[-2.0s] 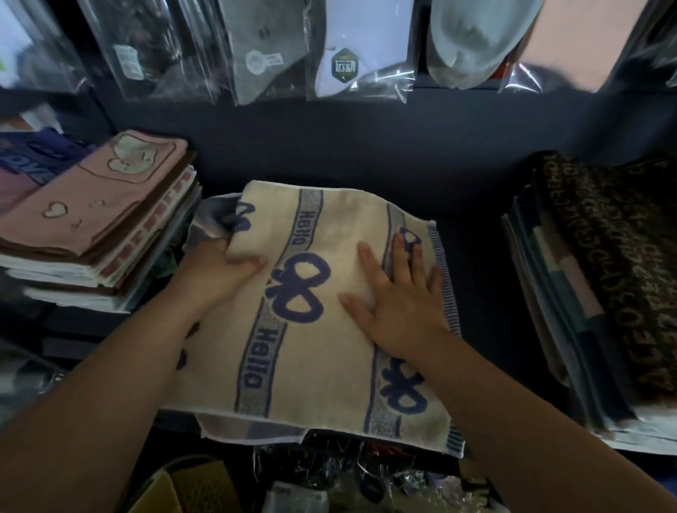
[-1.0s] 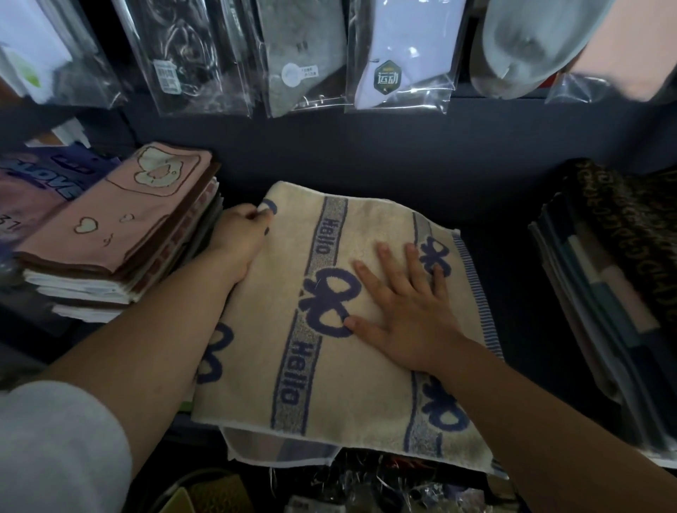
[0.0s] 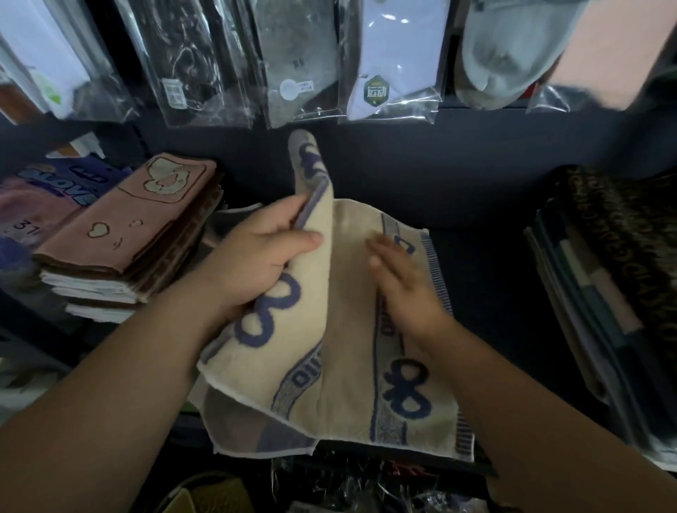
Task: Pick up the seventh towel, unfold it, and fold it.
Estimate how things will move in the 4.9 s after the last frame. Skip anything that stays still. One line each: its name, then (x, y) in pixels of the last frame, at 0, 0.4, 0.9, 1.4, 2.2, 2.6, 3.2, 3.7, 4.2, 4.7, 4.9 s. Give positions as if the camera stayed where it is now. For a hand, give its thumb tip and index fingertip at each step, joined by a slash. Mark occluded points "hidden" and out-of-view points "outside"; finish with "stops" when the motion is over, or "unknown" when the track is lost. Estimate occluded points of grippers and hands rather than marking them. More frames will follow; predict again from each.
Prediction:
beige Hello towel with blue bows: (336, 323) (387, 288) (396, 301) (413, 331) (388, 324) (382, 325) (387, 321) (396, 331) (412, 359) (473, 388) (473, 379)
left hand: (323, 239)/(335, 203) (437, 305)/(442, 276) (444, 297)/(455, 278) (425, 315)/(420, 300) (383, 283)/(353, 266) (363, 234)/(348, 224) (359, 220)/(369, 191) (365, 200)/(362, 189) (434, 274)/(455, 190) (481, 296)/(478, 286) (490, 270)/(483, 277)
right hand: (371, 256)/(362, 238) (460, 253)/(432, 273) (443, 249)/(431, 246) (453, 283)/(445, 273) (423, 276)/(428, 255) (422, 259)/(425, 272) (415, 204)/(409, 232) (456, 220)/(442, 210) (478, 231)/(445, 227) (537, 277)/(507, 285) (499, 363)/(508, 326)

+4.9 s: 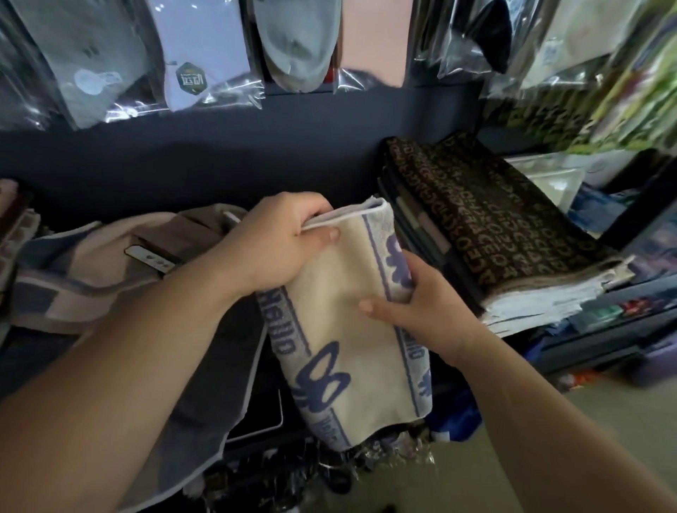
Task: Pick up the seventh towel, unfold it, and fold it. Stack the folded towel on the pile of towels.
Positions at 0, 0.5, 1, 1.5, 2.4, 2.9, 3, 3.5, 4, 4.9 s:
beige Hello towel with blue bows: (347, 323) (384, 319) (568, 348) (586, 258) (540, 198) (513, 196) (510, 199) (506, 187) (507, 190) (401, 162)
grey, brown and peach striped towel: (180, 376) (180, 376) (180, 376) (180, 376) hidden hidden hidden hidden hidden (221, 354)
left hand: (338, 228)/(333, 235) (312, 196)/(306, 206) (374, 178)/(370, 189) (446, 128)/(430, 140) (429, 128)/(422, 133) (433, 121)/(419, 121) (433, 128)/(419, 124) (506, 156)/(490, 143) (496, 168)/(478, 146) (243, 325)/(193, 304)
right hand: (363, 302)/(366, 272) (425, 380)/(423, 358) outside/(597, 356) outside/(658, 260) (608, 227)/(608, 208) (553, 241)/(545, 237) (546, 243)/(538, 245) (498, 203)/(519, 185) (473, 228)/(505, 180) (351, 319)/(334, 245)

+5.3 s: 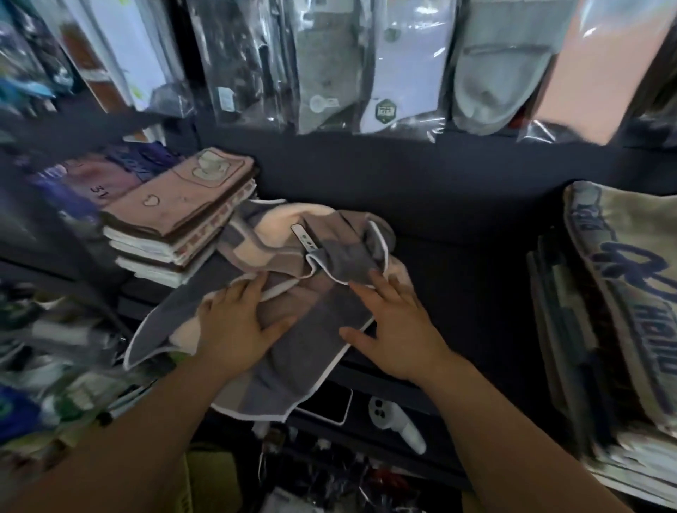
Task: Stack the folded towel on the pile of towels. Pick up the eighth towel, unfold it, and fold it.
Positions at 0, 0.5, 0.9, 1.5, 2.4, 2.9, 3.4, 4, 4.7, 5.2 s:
grey, brown and peach striped towel: (270, 307) (244, 301) (215, 286) (241, 307) (278, 319) (269, 307) (261, 288) (248, 292) (289, 304) (315, 354)
left hand: (292, 319)/(263, 281) (249, 267)/(245, 281) (297, 260)/(306, 273) (220, 252)/(194, 239) (295, 332)/(288, 278) (256, 264)/(269, 257) (212, 193)/(221, 187) (182, 169)/(178, 167) (122, 125)/(128, 137) (305, 349)/(291, 269)
right hand: (341, 328)/(350, 277) (332, 328)/(341, 290) (315, 310)/(343, 243) (327, 257)/(333, 268) (353, 317)/(354, 292) (373, 252)/(367, 259) (368, 201)/(359, 205) (368, 266)/(361, 275) (379, 238)/(376, 243) (360, 365)/(361, 297)

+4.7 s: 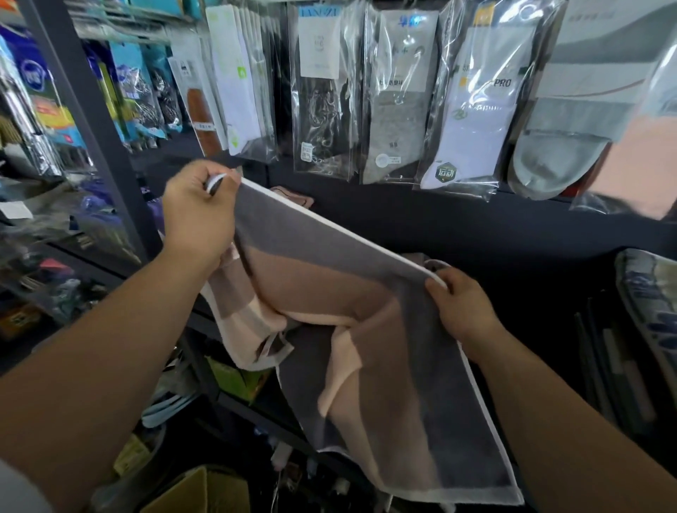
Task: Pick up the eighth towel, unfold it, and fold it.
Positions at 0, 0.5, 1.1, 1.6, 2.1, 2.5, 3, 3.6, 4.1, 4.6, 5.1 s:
grey, brown and peach striped towel: (349, 333) (368, 383) (381, 360) (378, 330) (394, 338) (387, 304) (395, 381) (427, 366) (409, 357) (399, 347) (391, 342)
left hand: (233, 171)/(236, 181) (351, 379)/(341, 301) (320, 299)/(309, 284) (304, 197)/(287, 204) (347, 197)/(353, 200) (330, 142)/(300, 139) (380, 272)/(372, 277) (425, 254)/(420, 252) (396, 285)/(381, 239) (325, 260)/(322, 270) (301, 309)/(289, 306)
right hand: (427, 282)/(423, 286) (402, 402)/(404, 336) (469, 273)/(464, 281) (440, 203)/(473, 236) (445, 256)/(471, 253) (586, 210)/(554, 211) (536, 317)/(522, 333) (564, 286)/(573, 290) (440, 326)/(472, 305) (448, 328)/(481, 306) (416, 314)/(435, 290)

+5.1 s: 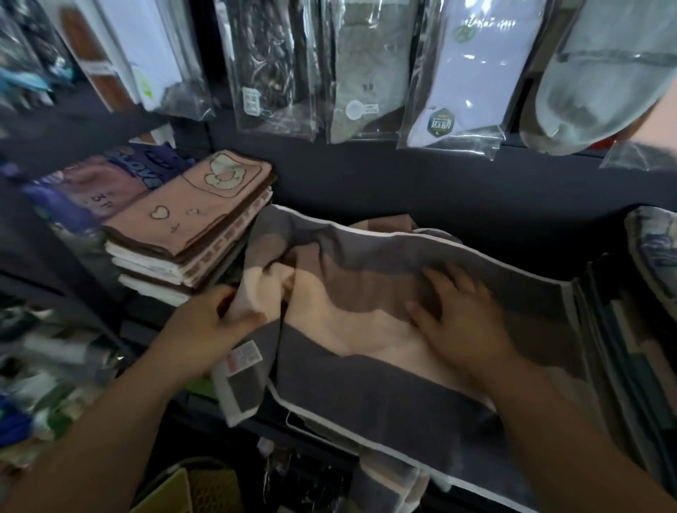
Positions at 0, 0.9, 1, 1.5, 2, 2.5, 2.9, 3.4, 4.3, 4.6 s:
grey, brown and peach striped towel: (381, 338) (399, 348) (402, 355) (391, 353) (395, 344) (290, 315) (341, 329) (399, 340) (410, 353) (404, 354)
left hand: (269, 312)/(253, 307) (350, 373)/(366, 308) (361, 394)/(367, 323) (303, 369)/(312, 366) (219, 335)/(244, 330) (40, 254)/(52, 244) (189, 309)/(172, 331) (439, 415)/(413, 425) (447, 402)/(448, 391) (303, 329)/(289, 324)
right hand: (408, 302)/(426, 268) (367, 280)/(367, 253) (335, 292)/(328, 266) (315, 284)/(317, 284) (375, 251)/(377, 254) (292, 178)/(270, 192) (328, 181)/(306, 190) (473, 248)/(497, 233) (455, 299)/(483, 279) (367, 271)/(376, 251)

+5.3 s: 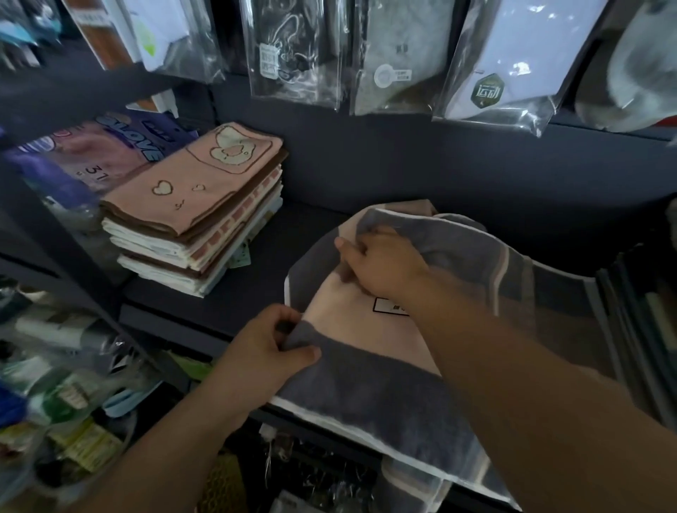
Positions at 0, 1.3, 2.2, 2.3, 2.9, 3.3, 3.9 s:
grey, brown and peach striped towel: (423, 344) (325, 314) (341, 319) (346, 318) (373, 321) (378, 323) (359, 317)
left hand: (318, 348)/(311, 335) (343, 371)/(317, 339) (363, 381)/(372, 373) (347, 352)/(358, 344) (466, 440)/(445, 446) (479, 459)/(469, 466) (416, 367)/(412, 364)
right hand: (337, 238)/(357, 252) (413, 240)/(416, 241) (412, 250)/(408, 241) (414, 228)/(408, 221) (490, 277)/(478, 286) (498, 277)/(501, 256) (420, 303)/(436, 271)

